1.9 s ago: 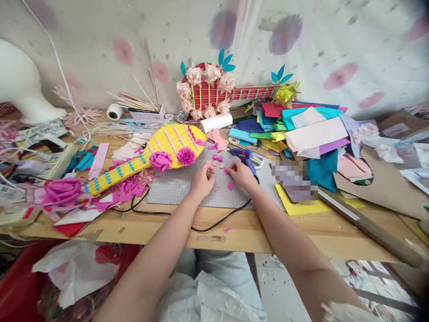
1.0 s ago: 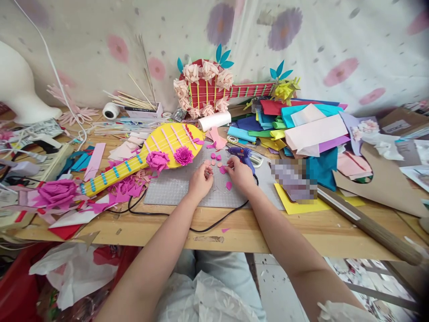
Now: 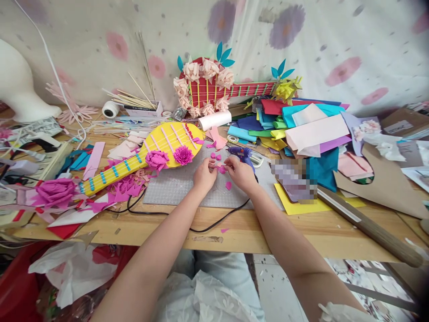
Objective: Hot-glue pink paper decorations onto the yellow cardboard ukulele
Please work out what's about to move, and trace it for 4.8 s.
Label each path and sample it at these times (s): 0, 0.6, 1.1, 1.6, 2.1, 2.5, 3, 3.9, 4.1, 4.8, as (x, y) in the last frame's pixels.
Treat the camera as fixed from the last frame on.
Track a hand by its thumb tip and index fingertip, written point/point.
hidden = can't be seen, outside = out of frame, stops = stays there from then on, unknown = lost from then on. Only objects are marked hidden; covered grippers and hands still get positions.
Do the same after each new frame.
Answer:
blue hot glue gun: (243, 153) (243, 153) (241, 153) (234, 163) (232, 163) (232, 164) (245, 153) (242, 154) stops
small pink paper petal: (220, 165) (207, 167) (206, 164) (205, 164) (205, 165) (205, 165) (206, 164) (213, 163) stops
left hand: (216, 169)/(216, 164) (211, 166)/(204, 165) (210, 164)/(205, 166) (206, 162)/(200, 165) (207, 162)/(200, 165) (207, 162)/(200, 165) (207, 162)/(200, 165) (215, 176)/(214, 154) (212, 175)/(213, 153) (209, 175)/(210, 154)
right hand: (226, 167)/(223, 164) (232, 169)/(229, 168) (237, 160)/(242, 160) (228, 170)/(233, 174) (226, 169)/(228, 170) (226, 171)/(226, 171) (237, 157)/(239, 162) (217, 173)/(216, 165) (217, 172)/(213, 166) (213, 173)/(212, 167)

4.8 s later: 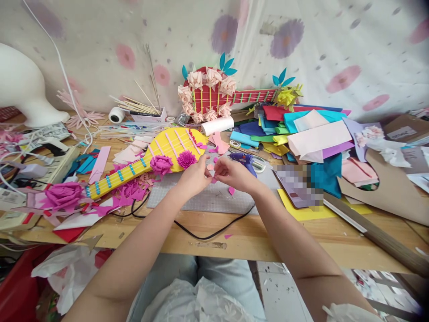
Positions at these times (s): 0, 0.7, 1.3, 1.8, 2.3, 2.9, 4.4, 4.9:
small pink paper petal: (214, 167) (207, 158) (196, 159) (194, 160) (192, 161) (192, 159) hidden hidden
left hand: (213, 180)/(214, 159) (193, 157)/(194, 140) (189, 156)/(189, 144) (188, 155)/(188, 143) (188, 155)/(187, 144) (188, 155)/(188, 144) (220, 183)/(226, 170) (221, 171)/(214, 167)
right hand: (217, 178)/(216, 172) (207, 158)/(213, 153) (197, 159)/(203, 154) (195, 160)/(200, 156) (193, 161)/(198, 155) (195, 162)/(195, 156) (229, 178)/(231, 178) (223, 175)/(221, 174)

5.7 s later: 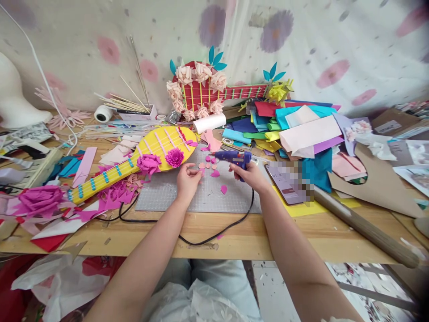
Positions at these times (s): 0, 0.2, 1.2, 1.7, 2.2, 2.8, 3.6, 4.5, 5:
blue hot glue gun: (234, 157) (228, 166) (227, 166) (233, 156) stops
small pink paper petal: (201, 171) (201, 171) (202, 170) (204, 171) (178, 156) (157, 162) (164, 167) hidden hidden
left hand: (203, 170)/(195, 166) (202, 170)/(193, 165) (204, 171)/(194, 166) (206, 173)/(200, 168) (184, 162)/(173, 157) (157, 163)/(147, 152) (166, 167)/(157, 158) (170, 167)/(158, 158) (168, 164)/(160, 159)
right hand: (229, 165)/(231, 169) (224, 174)/(227, 176) (223, 173)/(225, 174) (228, 161)/(234, 164) (235, 170)/(246, 169) (166, 167)/(173, 145) (175, 160)/(178, 148) stops

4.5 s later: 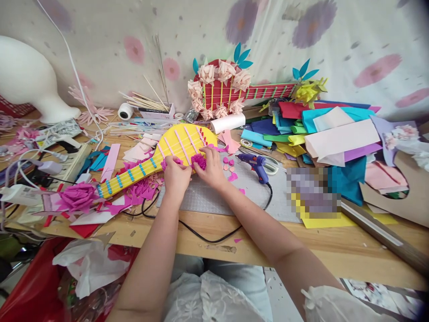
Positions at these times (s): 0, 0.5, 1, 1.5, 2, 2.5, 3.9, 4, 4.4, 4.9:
small pink paper petal: hidden hidden hidden hidden hidden (233, 176) (228, 176) (229, 175) (231, 172) (225, 170)
left hand: (190, 167)/(179, 158) (188, 164)/(180, 159) (187, 163)/(180, 157) (186, 162)/(179, 157) (203, 161)/(199, 155) (229, 176)/(234, 171) (222, 177)/(226, 167) (222, 179)/(227, 167) (229, 169)/(228, 168) (228, 172)/(220, 166)
right hand: (196, 162)/(199, 151) (196, 162)/(199, 151) (196, 162)/(198, 150) (196, 162)/(199, 150) (235, 171)/(232, 171) (251, 181)/(253, 184) (230, 175)/(235, 170) (231, 174)/(236, 169) (234, 172)/(238, 168) (245, 175)/(245, 172)

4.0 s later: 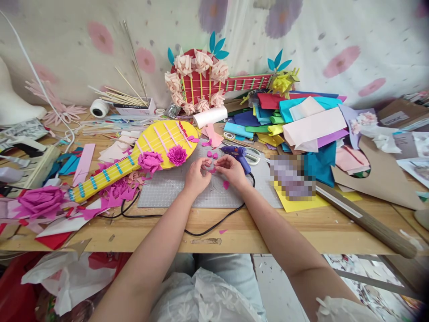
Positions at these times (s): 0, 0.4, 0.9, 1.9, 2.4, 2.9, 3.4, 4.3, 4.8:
blue hot glue gun: (237, 153) (237, 153) (237, 153) (233, 162) (231, 163) (231, 162) (234, 158) (239, 154) (239, 154)
small pink paper petal: (212, 169) (213, 166) (207, 164) (205, 164) (204, 165) (205, 165) (206, 164) (209, 154) (192, 150)
left hand: (206, 173)/(210, 161) (211, 162)/(210, 162) (210, 166)/(202, 161) (204, 166)/(197, 162) (204, 166)/(198, 162) (204, 166)/(198, 162) (205, 167)/(199, 162) (213, 157)/(200, 155) (189, 148)/(175, 152)
right hand: (214, 168)/(218, 163) (215, 165)/(220, 161) (225, 167)/(226, 164) (228, 169)/(230, 170) (227, 171)/(227, 167) (227, 170)/(227, 167) (229, 165)/(231, 166) (234, 172)/(247, 174) (200, 160)/(202, 156)

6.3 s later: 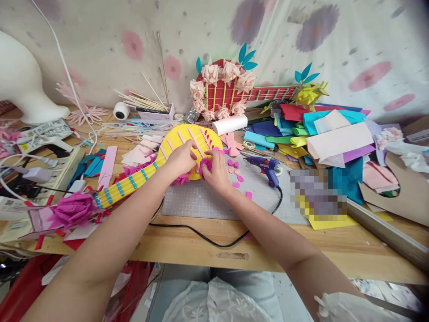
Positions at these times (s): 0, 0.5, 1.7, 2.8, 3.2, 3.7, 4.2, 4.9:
blue hot glue gun: (266, 165) (266, 165) (266, 165) (269, 163) (270, 163) (260, 174) stops
small pink paper petal: hidden hidden (243, 179) (234, 181) (230, 174) stops
left hand: (193, 165)/(197, 151) (196, 162)/(201, 151) (199, 153)/(195, 150) (237, 182)/(234, 182) (232, 176)/(228, 172) stops

